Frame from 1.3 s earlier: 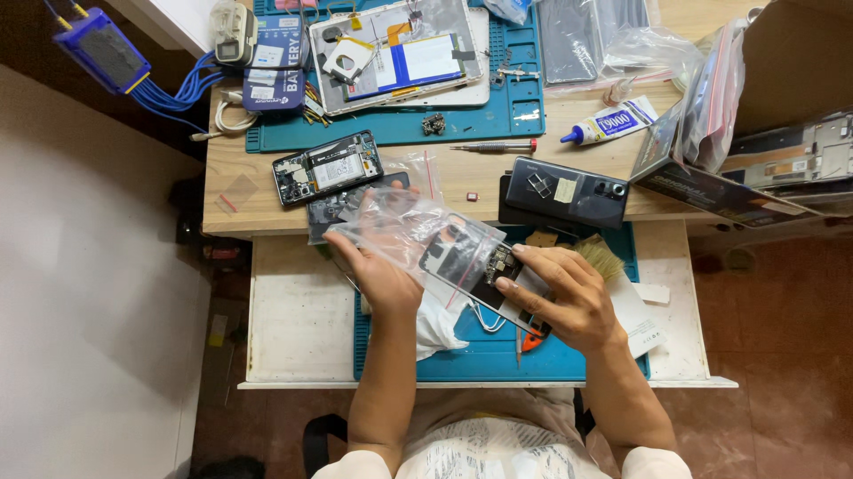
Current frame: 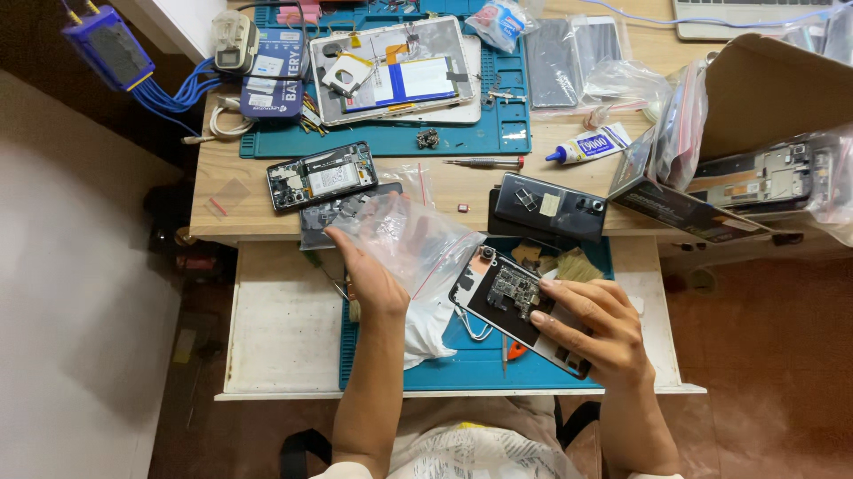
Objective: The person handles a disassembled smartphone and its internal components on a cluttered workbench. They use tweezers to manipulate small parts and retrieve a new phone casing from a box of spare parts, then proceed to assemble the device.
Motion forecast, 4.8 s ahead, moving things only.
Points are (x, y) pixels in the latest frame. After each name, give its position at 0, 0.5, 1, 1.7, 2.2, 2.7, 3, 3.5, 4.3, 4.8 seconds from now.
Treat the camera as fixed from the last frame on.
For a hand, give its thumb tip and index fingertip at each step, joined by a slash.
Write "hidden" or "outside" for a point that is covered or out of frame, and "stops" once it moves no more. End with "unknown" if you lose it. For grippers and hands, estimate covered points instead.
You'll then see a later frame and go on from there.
disassembled smartphone frame: (522, 309) (571, 257) (599, 238) (592, 245) (571, 257) (530, 272) (527, 274) (509, 269) (468, 283) (461, 283)
clear zip bag with red stripe: (407, 246) (417, 251) (415, 251) (422, 256) (403, 316) (440, 329) stops
left hand: (321, 231)/(377, 196) (328, 231)/(379, 198) (330, 232)/(382, 203) (343, 231)/(386, 199) (353, 263)/(371, 237) (412, 301)/(403, 267) (418, 301)/(400, 268) (480, 287)/(483, 249) (462, 277)/(478, 255) (459, 279)/(468, 256)
right hand: (553, 331)/(532, 322) (586, 273)/(577, 260) (601, 261)/(606, 261) (607, 262)/(611, 266) (588, 271)/(588, 273) (550, 288)/(550, 290) (547, 290)/(546, 292) (526, 291)/(526, 296) (508, 344)/(490, 335) (477, 214)/(471, 204)

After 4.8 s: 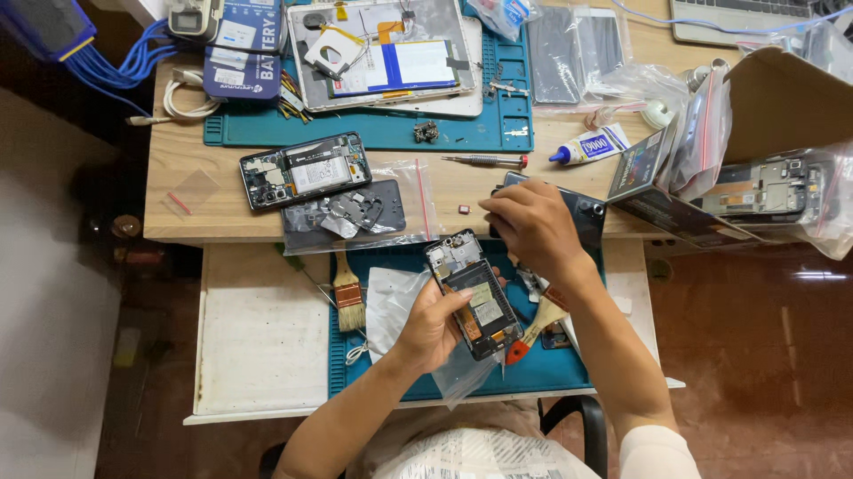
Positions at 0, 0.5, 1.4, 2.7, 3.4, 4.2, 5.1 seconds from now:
disassembled smartphone frame: (473, 293) (471, 292) (485, 304) stops
small square phone component: (464, 209) (472, 226) (488, 259) (490, 260) (491, 261) (502, 254) (482, 196)
left hand: (472, 289)/(478, 263) (475, 291)/(475, 262) (483, 307)/(486, 278) (490, 313)/(488, 279) (490, 312)/(488, 278) (488, 311)/(485, 275) (485, 308)/(482, 272)
right hand: (488, 217)/(483, 208) (473, 211)/(472, 206) (489, 265)/(505, 235) (492, 260)/(492, 260) (493, 260)/(493, 257) (501, 258)/(503, 254) (471, 201)/(477, 205)

